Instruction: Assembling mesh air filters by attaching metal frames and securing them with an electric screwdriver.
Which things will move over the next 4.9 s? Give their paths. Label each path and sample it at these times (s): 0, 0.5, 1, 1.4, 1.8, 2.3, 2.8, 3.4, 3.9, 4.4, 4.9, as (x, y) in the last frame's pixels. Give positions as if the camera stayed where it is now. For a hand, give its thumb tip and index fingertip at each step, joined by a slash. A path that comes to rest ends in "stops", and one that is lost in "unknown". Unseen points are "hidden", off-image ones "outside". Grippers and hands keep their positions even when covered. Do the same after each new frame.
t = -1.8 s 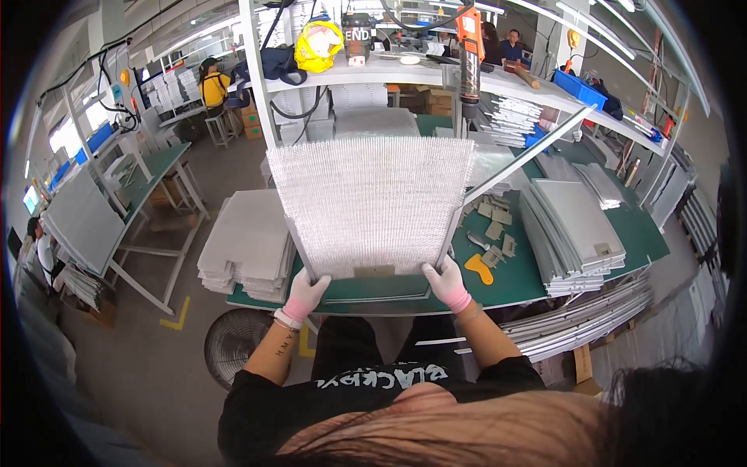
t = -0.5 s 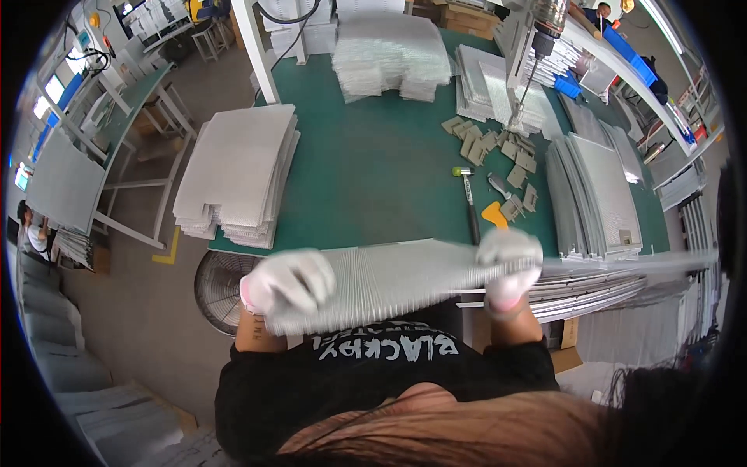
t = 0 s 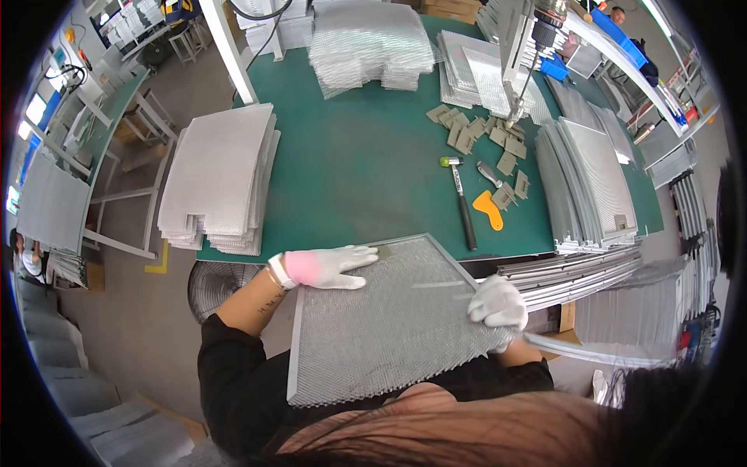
metal-framed mesh filter: (385, 325) (386, 258) (387, 320) (385, 321) (387, 321) (384, 318) (382, 226) (383, 295) (392, 318) (391, 317) (374, 233)
left hand: (356, 286)/(375, 260) (295, 283)/(295, 280) (314, 271)/(333, 256) (341, 257)/(356, 247) (396, 253)/(410, 244) (407, 249)/(421, 239) (252, 270)/(263, 244) (304, 335)/(319, 322) (328, 282)/(347, 258) (320, 263)/(327, 250) (323, 250)/(309, 239)
right hand: (494, 353)/(490, 323) (486, 245)/(483, 238) (482, 341)/(484, 332) (489, 339)/(491, 326) (487, 346)/(489, 329) (478, 344)/(480, 327) (481, 201)/(471, 209) (499, 272)/(489, 272) (492, 327)/(489, 311) (494, 330)/(494, 311) (493, 207)/(482, 205)

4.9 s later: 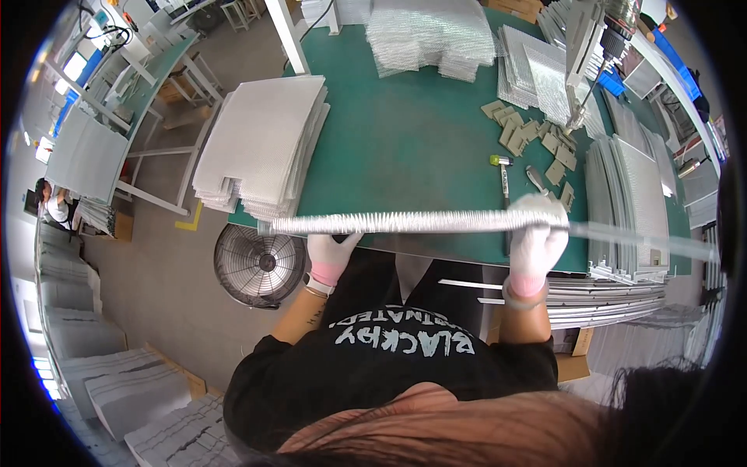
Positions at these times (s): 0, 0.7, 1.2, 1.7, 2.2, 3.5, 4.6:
metal-framed mesh filter: (409, 224) (402, 190) (406, 187) (418, 189) (397, 197) (401, 192) (401, 162)
left hand: (353, 231)/(340, 219) (300, 187)/(302, 166) (293, 176)/(289, 149) (320, 150)/(326, 129) (327, 147)/(304, 127) (311, 136)/(296, 109) (297, 115)/(286, 90)
right hand: (539, 221)/(527, 214) (528, 164)/(520, 159) (508, 157)/(584, 124) (532, 188)/(530, 169) (469, 186)/(441, 156) (475, 174)/(420, 137) (549, 182)/(552, 167)

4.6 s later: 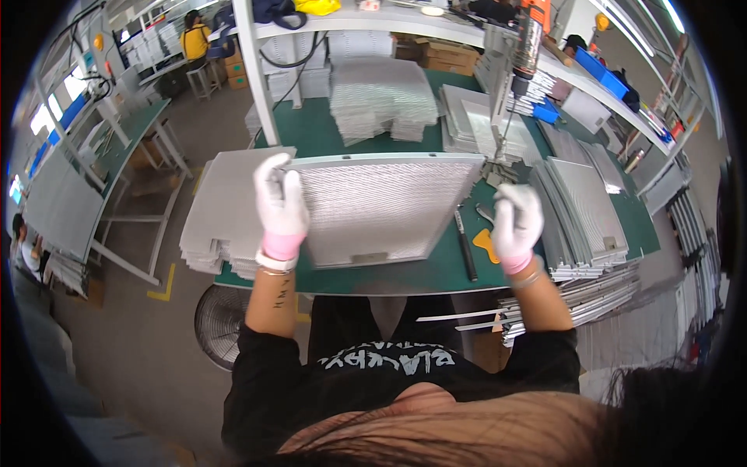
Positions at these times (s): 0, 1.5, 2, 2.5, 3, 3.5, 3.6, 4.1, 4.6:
metal-framed mesh filter: (376, 208) (368, 201) (361, 201) (364, 198) (368, 192) (360, 191) (347, 184) hidden hidden
small mallet with black handle: (462, 237) (487, 245) (469, 250) stops
orange electric screwdriver with screw feeder: (529, 44) (529, 44) (519, 61) (526, 81) (511, 92) (508, 94) (504, 90) (476, 88) (495, 101)
left hand: (296, 176)/(289, 156) (469, 212)/(472, 174) (468, 215)/(459, 195) (472, 211)/(460, 204) (473, 210)/(470, 201) (464, 219)/(467, 203) (464, 219)/(468, 201) (462, 218)/(460, 210) (447, 222)/(441, 220)
right hand: (488, 204)/(487, 191) (494, 273)/(494, 245) (518, 31)/(526, 6) (541, 51)/(538, 51) (519, 90)/(486, 68) (520, 79)/(490, 84) (514, 81)/(479, 85) (483, 90)/(432, 65) (515, 122)/(427, 78)

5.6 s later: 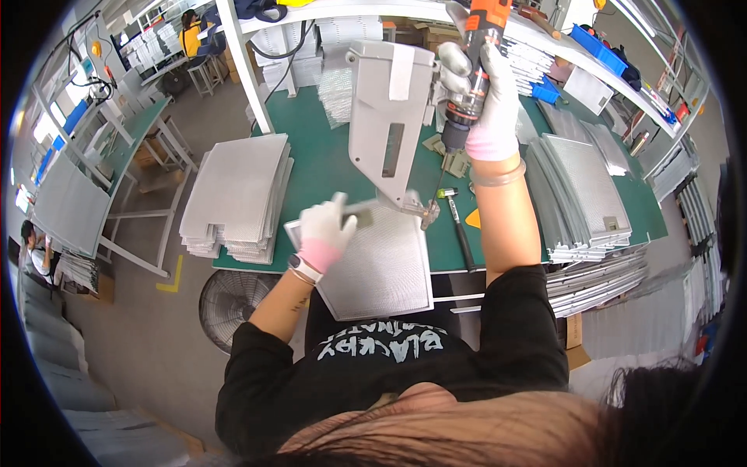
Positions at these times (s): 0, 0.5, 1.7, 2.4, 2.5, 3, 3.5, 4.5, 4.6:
metal-framed mesh filter: (371, 259) (410, 287) (414, 296) (361, 220) (369, 218) (512, 242) (585, 187) stops
orange electric screwdriver with screw feeder: (476, 68) (466, 131) (451, 161) (546, 21) (465, 3) stops
notched mesh sheet: (233, 187) (233, 187) (233, 187) (233, 187) (233, 187) (233, 187) (242, 180) (345, 233) (360, 236)
left hand: (355, 227)/(341, 209) (405, 279)/(395, 272) (411, 284)/(409, 267) (363, 147)/(348, 149) (372, 149)/(357, 150) (291, 212)/(267, 185) (254, 210)/(222, 196) (343, 312)/(331, 291) (359, 304)/(361, 287)
right hand: (488, 43)/(454, 23) (467, 129)/(446, 90) (456, 181)/(421, 138) (536, 47)/(567, 14) (514, 100)/(527, 54) (582, 263)/(593, 237) (606, 235)/(612, 235) (428, 93)/(434, 83) (416, 84)/(422, 71)

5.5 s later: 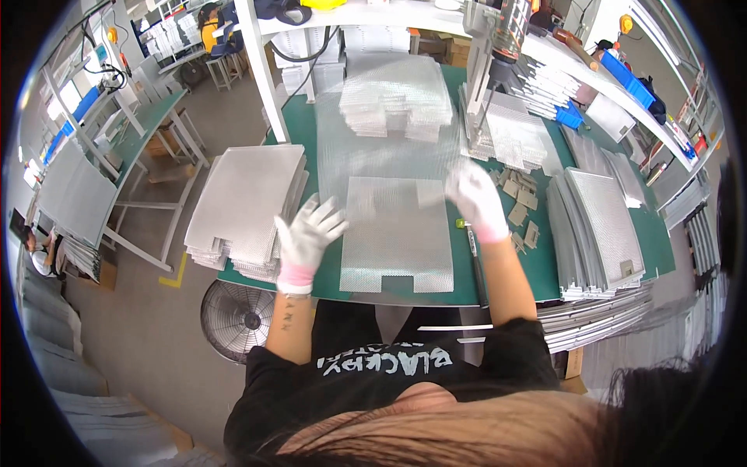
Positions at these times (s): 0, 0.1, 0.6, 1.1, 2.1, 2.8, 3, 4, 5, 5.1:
notched mesh sheet: (388, 146) (390, 187) (398, 226) (397, 233) (402, 230) (402, 230) (402, 230) hidden hidden hidden
notched mesh sheet: (514, 120) (514, 120) (514, 120) (514, 120) (522, 94) (543, 103) (441, 103) (399, 230) (398, 252) (398, 252)
left hand: (281, 213)/(323, 198) (300, 232)/(314, 213) (355, 275)/(345, 247) (356, 276)/(347, 254) (356, 273)/(343, 246) (379, 265)/(377, 244) (404, 239)/(414, 222) (367, 265)/(351, 234) (387, 342)/(390, 332) (385, 338)/(392, 339)
right hand: (455, 185)/(454, 167) (453, 241)/(458, 205) (442, 272)/(453, 245) (438, 273)/(447, 249) (518, 132)/(536, 128) (540, 133)/(567, 127) (464, 219)/(503, 186) (440, 268)/(452, 243) (514, 221)/(531, 202) (517, 212)/(528, 202)

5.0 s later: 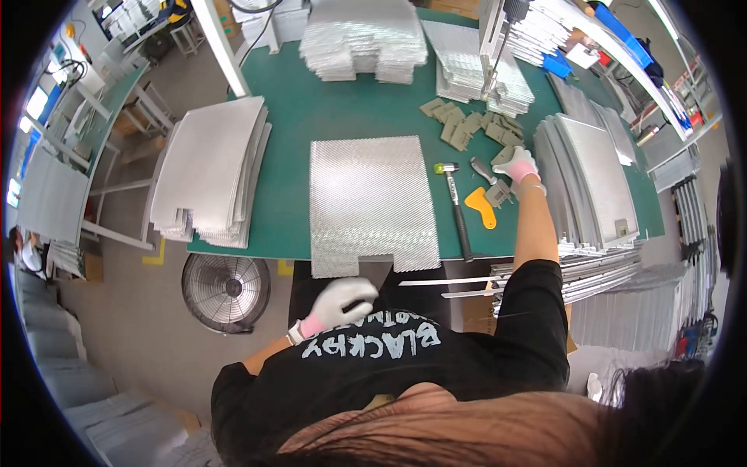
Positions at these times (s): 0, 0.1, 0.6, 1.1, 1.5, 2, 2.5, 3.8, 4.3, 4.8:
notched mesh sheet: (371, 203) (371, 203) (371, 203) (371, 203) (371, 203) (374, 202) (382, 225) (373, 195) stops
gray plastic latch: (504, 158) (508, 158) (378, 286) (376, 275) (374, 277) (383, 272) (412, 286) (378, 233) stops
long metal frame strip: hidden hidden hidden hidden hidden hidden hidden (387, 270) (447, 336) (427, 263)
left hand: (366, 302)/(368, 292) (365, 297)/(372, 297) (353, 270)/(364, 273) (364, 273)/(374, 279) (367, 276)/(374, 279) (388, 248)/(399, 212) (405, 270)/(414, 239) (331, 268)/(355, 260) (286, 261)/(307, 275) (387, 279)/(396, 273)
right hand: (498, 167)/(516, 148) (501, 157)/(513, 147) (383, 281)/(378, 282) (381, 273)/(380, 278) (399, 268)/(393, 273) (398, 266)/(384, 271) (418, 272)/(413, 270) (409, 297)/(410, 291) (601, 227)/(588, 236) (423, 239)/(418, 236)

